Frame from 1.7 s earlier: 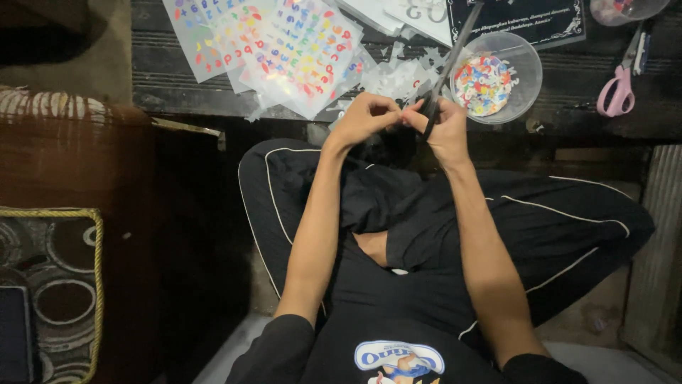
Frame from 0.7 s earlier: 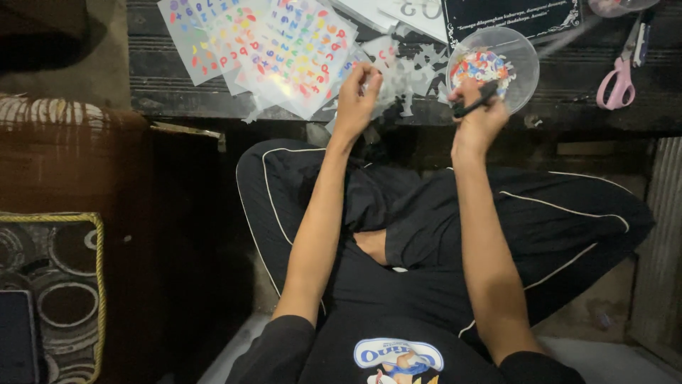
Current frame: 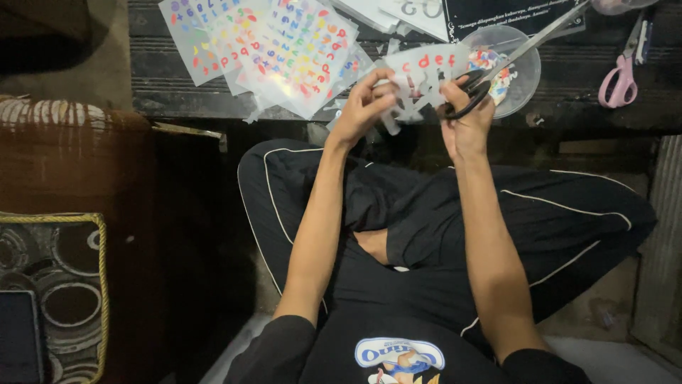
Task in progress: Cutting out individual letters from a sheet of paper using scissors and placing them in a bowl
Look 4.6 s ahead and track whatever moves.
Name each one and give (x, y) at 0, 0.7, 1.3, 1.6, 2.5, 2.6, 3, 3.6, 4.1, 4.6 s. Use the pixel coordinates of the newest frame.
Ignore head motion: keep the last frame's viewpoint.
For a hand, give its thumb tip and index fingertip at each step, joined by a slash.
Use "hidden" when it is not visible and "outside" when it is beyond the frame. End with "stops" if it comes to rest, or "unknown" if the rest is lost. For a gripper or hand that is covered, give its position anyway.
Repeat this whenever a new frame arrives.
black-handled scissors: (497, 68) (460, 74) (385, 114) (394, 102) (389, 100) (390, 103) (392, 108) (392, 105) stops
partly cut translucent sheet with red letters: (424, 77) (375, 67) (357, 67) (388, 71) (383, 72) (385, 75) (380, 89) (376, 93) (377, 93) (382, 88)
left hand: (395, 98)/(396, 79) (361, 66)/(361, 62) (347, 64)/(345, 62) (380, 72)/(377, 74) (367, 73)/(369, 79) (365, 75)/(364, 80) (366, 76)/(365, 81) (363, 71)/(363, 74) stops
right hand: (445, 86)/(458, 84) (437, 86)/(434, 98) (376, 139)/(395, 148) (382, 121)/(392, 138) (387, 124)/(399, 140) (389, 125)/(401, 141) (392, 131)/(408, 145) (392, 128)/(408, 145) (391, 129)/(404, 145) (386, 122)/(393, 144)

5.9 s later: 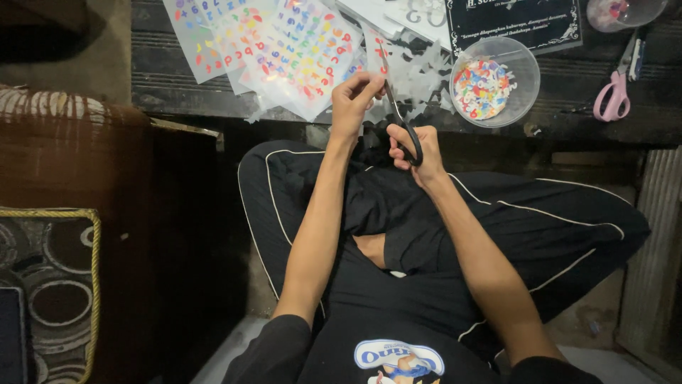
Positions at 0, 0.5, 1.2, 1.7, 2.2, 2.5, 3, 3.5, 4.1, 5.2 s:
black-handled scissors: (394, 109) (387, 108) (393, 108) (392, 112) (408, 97) (395, 112) stops
partly cut translucent sheet with red letters: (388, 70) (385, 81) (385, 76) (382, 81) (364, 87) (351, 80) stops
small red cut-out letter c: hidden hidden hidden hidden (354, 69) (359, 75) (371, 81) (374, 83) (375, 82) (371, 76)
left hand: (382, 78)/(383, 84) (364, 72)/(364, 72) (370, 75)/(361, 65) (362, 74)/(357, 71) (346, 70)/(337, 61) (351, 69)/(344, 61) (366, 73)/(364, 70) (369, 74)/(368, 72) (369, 75)/(355, 56) (365, 75)/(371, 78)
right hand: (387, 127)/(394, 149) (383, 130)/(404, 148) (388, 130)/(412, 147) (383, 130)/(407, 149) (394, 117)/(401, 134) (382, 132)/(407, 144) (384, 132)/(402, 148) (384, 133)/(409, 147) (387, 130)/(419, 143) (383, 131)/(407, 146)

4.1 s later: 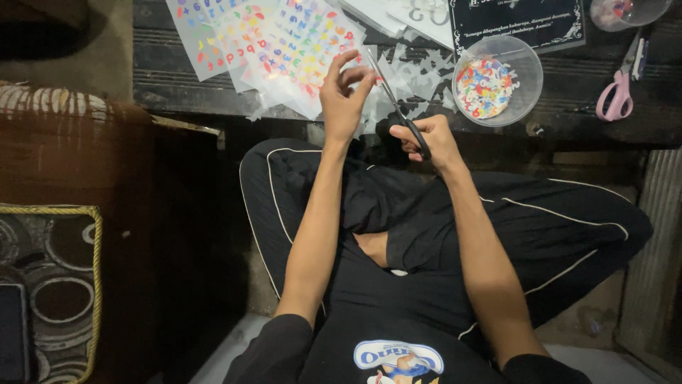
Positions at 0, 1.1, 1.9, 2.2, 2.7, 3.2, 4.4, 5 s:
black-handled scissors: (397, 108) (394, 109) (392, 113) (395, 114) (398, 113) (398, 111) (400, 111) (445, 81)
small red cut-out letter c: (378, 81) (374, 75) (369, 82) (375, 89) (376, 83) (371, 78) (379, 81) (395, 99)
left hand: (373, 74)/(359, 55) (369, 73)/(374, 77) (368, 83)/(372, 87) (372, 86)/(374, 90) (371, 78)/(374, 85) (366, 79)/(372, 80) (373, 78)/(362, 83) (394, 91)/(377, 90)
right hand: (390, 129)/(422, 142) (386, 130)/(410, 145) (391, 139)/(415, 153) (391, 140)/(415, 153) (387, 130)/(415, 151) (388, 130)/(411, 148) (390, 133)/(416, 148) (409, 107)/(420, 111)

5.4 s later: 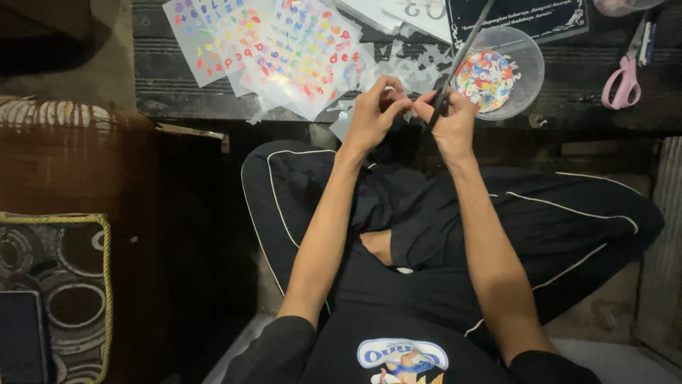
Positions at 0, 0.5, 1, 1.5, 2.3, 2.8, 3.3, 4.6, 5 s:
black-handled scissors: (450, 78) (539, 90) (483, 88) (438, 74) (423, 77) (462, 64) (479, 60) (377, 116) (385, 107)
partly cut translucent sheet with red letters: (352, 79) (352, 79) (352, 79) (351, 82) (359, 76) (399, 86) (414, 96) (349, 69) (355, 66)
small red cut-out letter c: (413, 102) (492, 89) hidden hidden hidden hidden hidden hidden hidden
left hand: (413, 100)/(401, 92) (330, 89)/(306, 69) (321, 73)/(317, 62) (312, 76)/(318, 72) (371, 88)/(363, 64) (420, 115)/(427, 88) (371, 80)/(368, 58) (334, 69)/(334, 71) (337, 67)/(334, 70)
right hand: (412, 102)/(422, 98) (495, 88)/(499, 95) (461, 83)/(456, 91) (396, 100)/(407, 106) (397, 100)/(404, 108) (420, 84)/(431, 85) (431, 81)/(441, 83) (371, 137)/(389, 146) (377, 125)/(392, 140)

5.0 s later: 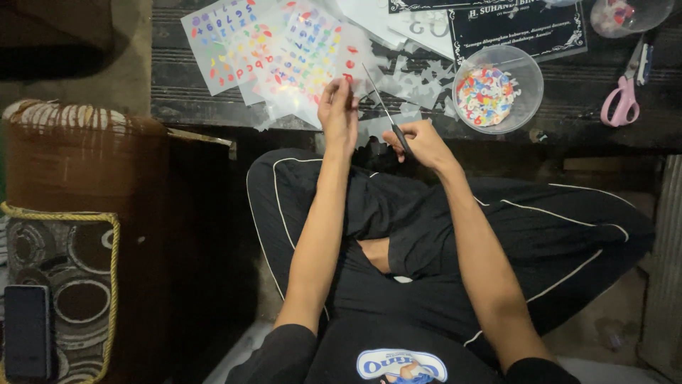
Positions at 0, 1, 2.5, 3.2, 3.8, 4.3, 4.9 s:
partly cut translucent sheet with red letters: (360, 77) (377, 79) (374, 80) (375, 79) (382, 79) (388, 82) (388, 91)
left hand: (344, 78)/(341, 81) (375, 89)/(367, 84) (365, 85)/(367, 91) (358, 83)/(357, 83) (358, 82)/(355, 74) (363, 84)/(363, 79) (360, 85)/(364, 77)
right hand: (381, 134)/(395, 149) (381, 125)/(380, 144) (377, 130)/(390, 148) (376, 133)/(393, 149) stops

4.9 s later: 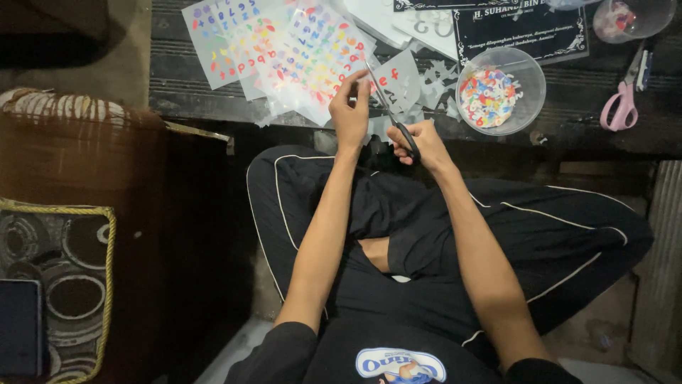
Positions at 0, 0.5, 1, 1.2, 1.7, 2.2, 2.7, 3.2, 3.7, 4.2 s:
black-handled scissors: (390, 112) (390, 110) (390, 110) (391, 108) (391, 110) (414, 94) (388, 109) (391, 109) (393, 106) (387, 110)
right hand: (387, 128)/(400, 150) (388, 126)/(407, 148) (384, 126)/(408, 147) (384, 125)/(405, 146) (383, 126)/(403, 148) (400, 110)/(404, 130) (383, 129)/(395, 146) (384, 127)/(399, 147) (389, 122)/(394, 144) (384, 127)/(401, 147)

